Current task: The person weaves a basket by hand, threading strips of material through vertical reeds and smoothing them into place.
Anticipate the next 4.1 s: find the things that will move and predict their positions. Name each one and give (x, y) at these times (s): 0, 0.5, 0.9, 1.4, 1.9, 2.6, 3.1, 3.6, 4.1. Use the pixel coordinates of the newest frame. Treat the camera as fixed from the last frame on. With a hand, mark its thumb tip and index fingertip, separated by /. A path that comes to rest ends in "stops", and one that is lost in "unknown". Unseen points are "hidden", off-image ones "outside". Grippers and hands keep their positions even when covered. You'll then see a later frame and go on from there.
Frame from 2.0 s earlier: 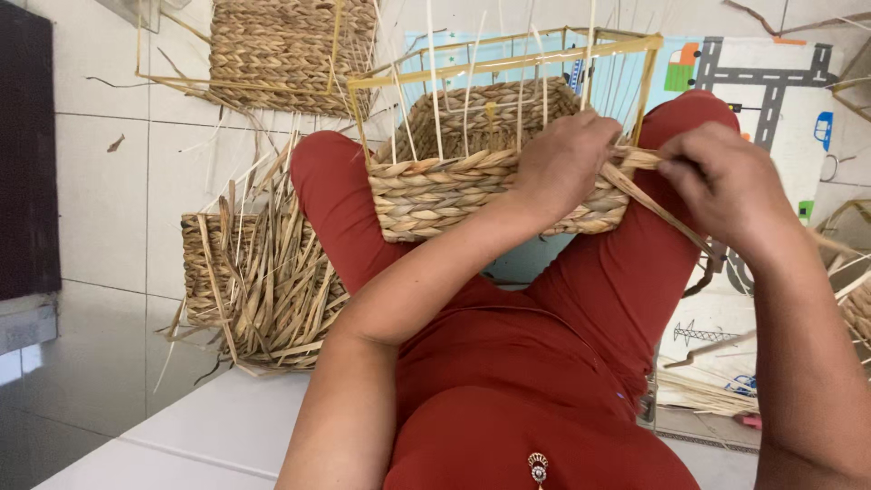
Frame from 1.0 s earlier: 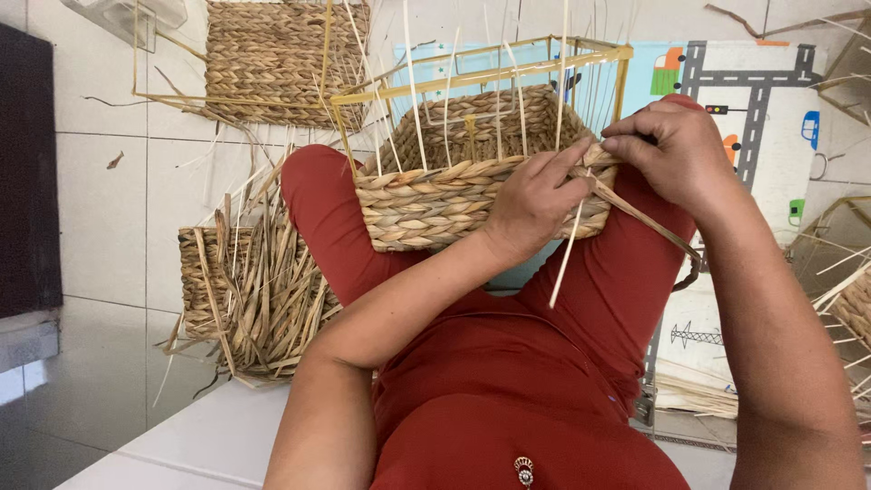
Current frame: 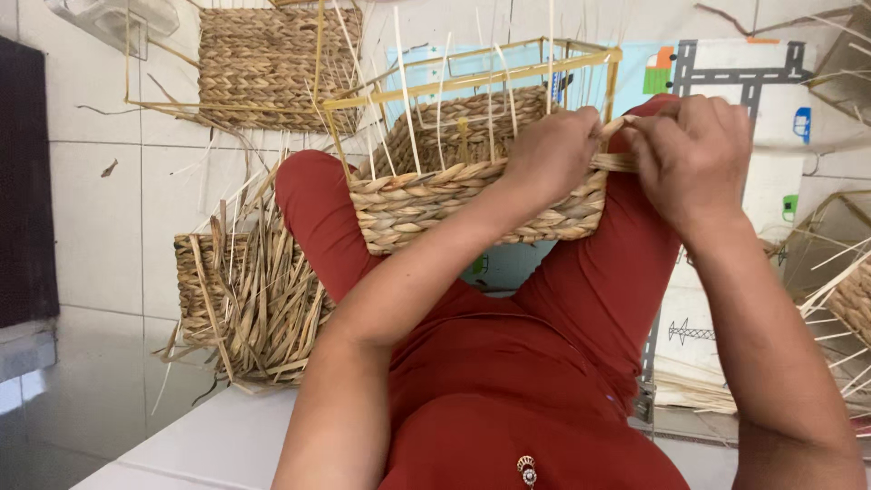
partly woven basket with yellow frame: (474, 161) (481, 158) (486, 157) (481, 156) (482, 158) (471, 158) (457, 165) (572, 160) (557, 193)
left hand: (596, 143)/(590, 150) (598, 138)/(599, 133) (599, 140)/(614, 137) (589, 135)/(599, 145) (591, 107)/(597, 106) (606, 168)/(600, 159) (605, 167)/(589, 161) (445, 167)/(440, 172) (405, 205)/(405, 193)
right hand: (641, 127)/(652, 135) (622, 99)/(625, 73) (631, 108)/(625, 109) (656, 95)/(678, 93) (739, 123)/(725, 135) (678, 129)/(692, 134) (638, 149)/(648, 149) (696, 117)/(708, 117) (660, 172)/(708, 167)

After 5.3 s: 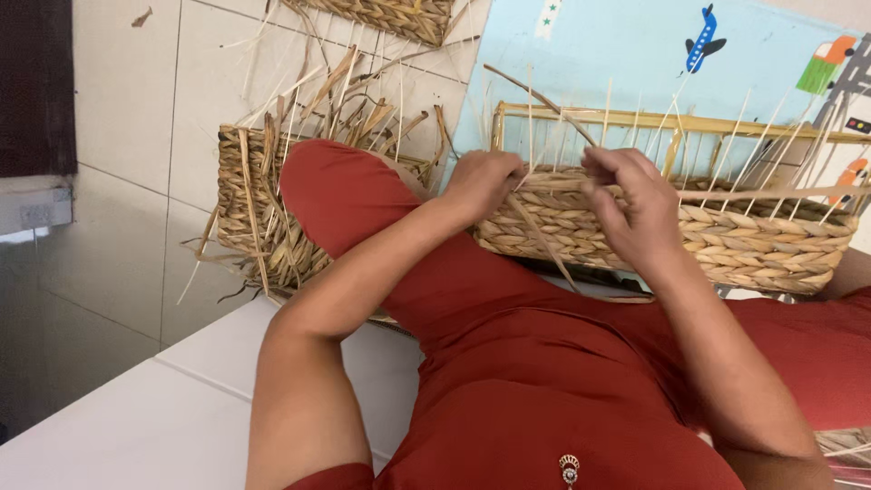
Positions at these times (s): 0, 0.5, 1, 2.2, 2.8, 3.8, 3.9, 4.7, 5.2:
left hand: (515, 176)/(517, 177) (517, 164)/(518, 158) (527, 189)/(536, 177) (530, 171)/(541, 159) (546, 179)/(542, 178) (541, 183)/(554, 179) (545, 182)/(544, 184) (571, 187)/(568, 187) (555, 198)/(553, 197)
right hand: (579, 188)/(589, 136) (581, 216)/(598, 214) (615, 177)/(614, 183) (590, 205)/(597, 206) (578, 181)/(581, 184) (631, 172)/(632, 163) (602, 199)/(612, 180) (620, 177)/(617, 163) (580, 174)/(581, 194)

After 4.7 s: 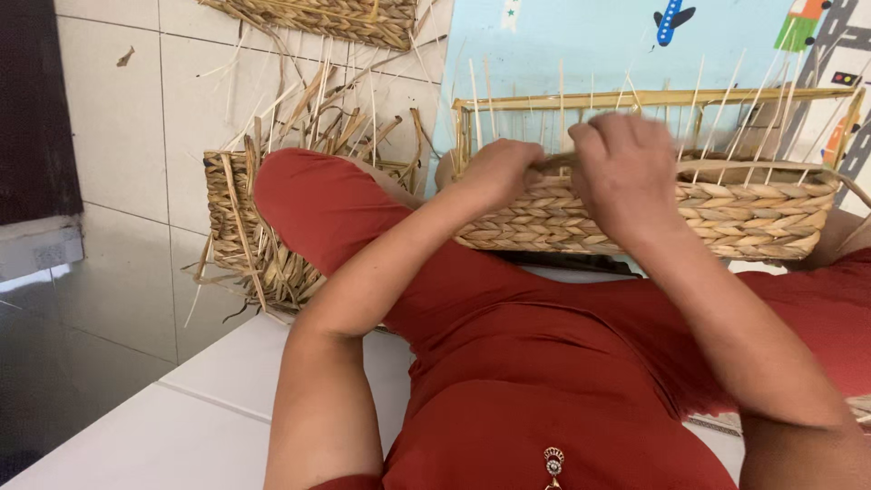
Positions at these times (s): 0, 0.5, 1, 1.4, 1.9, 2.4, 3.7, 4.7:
left hand: (540, 176)/(539, 177) (527, 189)/(525, 189) (533, 171)/(528, 178) (549, 174)/(549, 166) (549, 175)/(543, 182) (549, 175)/(552, 179) (564, 177)/(563, 184) (598, 184)/(591, 182)
right hand: (584, 161)/(579, 149) (550, 162)/(553, 182) (578, 186)/(579, 147) (579, 220)/(592, 176) (565, 170)/(562, 161) (600, 184)/(584, 184) (589, 179)/(580, 190) (633, 166)/(650, 175)

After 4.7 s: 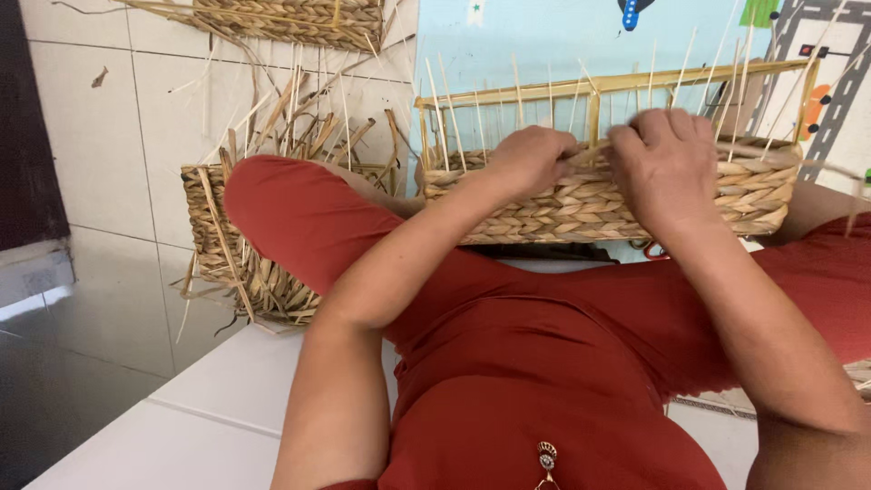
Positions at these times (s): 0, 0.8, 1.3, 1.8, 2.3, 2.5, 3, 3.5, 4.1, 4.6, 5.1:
partly woven basket with yellow frame: (610, 166) (609, 166) (609, 164) (610, 169) (608, 163) (613, 163) (605, 157) (612, 151) (576, 154) (585, 155) (585, 155)
left hand: (576, 173)/(569, 171) (556, 165)/(562, 170) (579, 168)/(578, 165) (591, 168)/(581, 169) (586, 166)/(587, 160) (582, 158)/(579, 164) (572, 153)/(573, 167) (178, 168)/(178, 160) (331, 299)/(332, 294) (310, 280)/(311, 282) (265, 257)/(260, 264)
right hand: (608, 153)/(626, 161) (644, 158)/(667, 104) (612, 185)/(638, 163) (604, 165)/(610, 152) (623, 179)/(620, 190) (596, 136)/(602, 131) (614, 163)/(613, 165) (604, 159)/(606, 158) (587, 189)/(596, 185) (625, 215)/(631, 209) (613, 221)/(616, 214)

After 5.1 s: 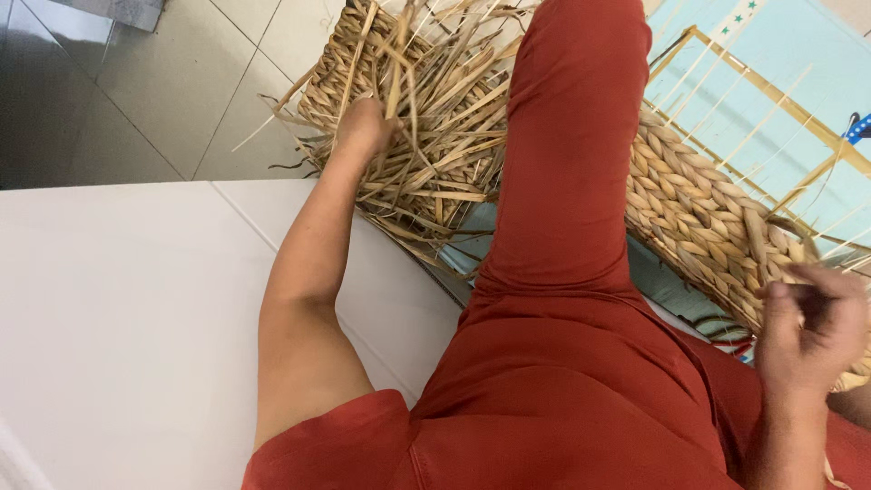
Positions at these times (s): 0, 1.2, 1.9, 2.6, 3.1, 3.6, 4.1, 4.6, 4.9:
partly woven basket with yellow frame: (749, 215) (749, 215) (761, 226) (741, 237) (717, 236) stops
long flat dried fiber strip: (397, 75) (716, 164) outside outside (858, 324) (854, 326) (862, 353) (870, 331) (839, 320)
left hand: (402, 118)/(391, 120) (563, 55)/(572, 39) (800, 211)/(814, 205) (773, 209)/(768, 206) (727, 204)/(734, 199) (725, 210)/(724, 207) (734, 225)/(731, 217) (753, 222)/(755, 222) (761, 230)/(758, 230)
right hand: (781, 289)/(792, 283) outside (835, 255)/(839, 246) (781, 245)/(783, 251) (747, 228)/(747, 230) (748, 225)/(746, 223) (781, 244)/(782, 240) (764, 287)/(777, 283) outside

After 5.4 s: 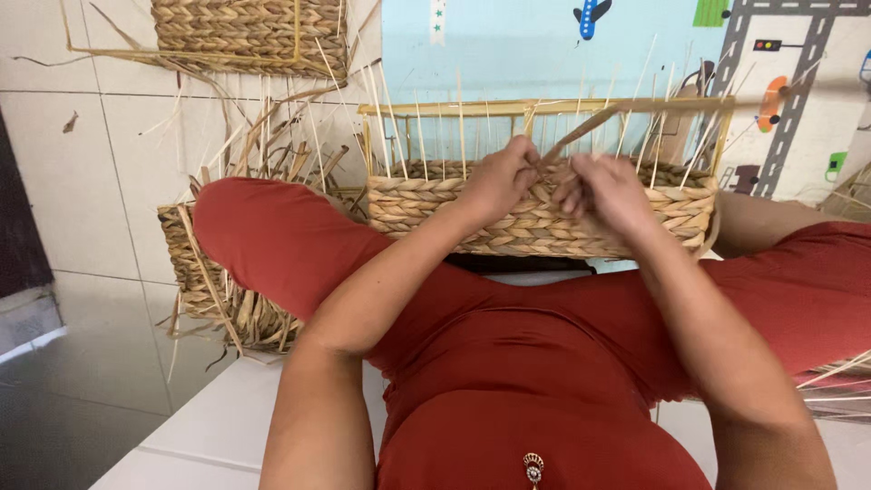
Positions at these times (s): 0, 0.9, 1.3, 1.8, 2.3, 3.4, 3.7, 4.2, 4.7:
partly woven basket with yellow frame: (544, 182) (540, 184) (541, 183) (538, 184) (540, 181) (532, 185) (528, 180) (518, 181) (522, 185)
long flat dried fiber strip: (653, 207) (683, 208) (669, 123) (648, 181) (666, 225) (628, 254) (624, 235) (630, 209) (678, 161)
left hand: (536, 170)/(533, 167) (562, 185)/(568, 182) (566, 183)/(557, 181) (580, 179)/(573, 190) (571, 176)/(561, 185) (583, 179)/(575, 185) (566, 186)/(567, 191) (575, 183)/(577, 189) (591, 193)/(586, 186)
right hand: (568, 164)/(556, 189) (585, 200)/(599, 191) (575, 188)/(578, 183) (591, 200)/(579, 213) (582, 198)/(604, 191) (602, 188)/(589, 197) (632, 190)/(634, 170) (637, 227)/(642, 212) (630, 201)/(632, 193)

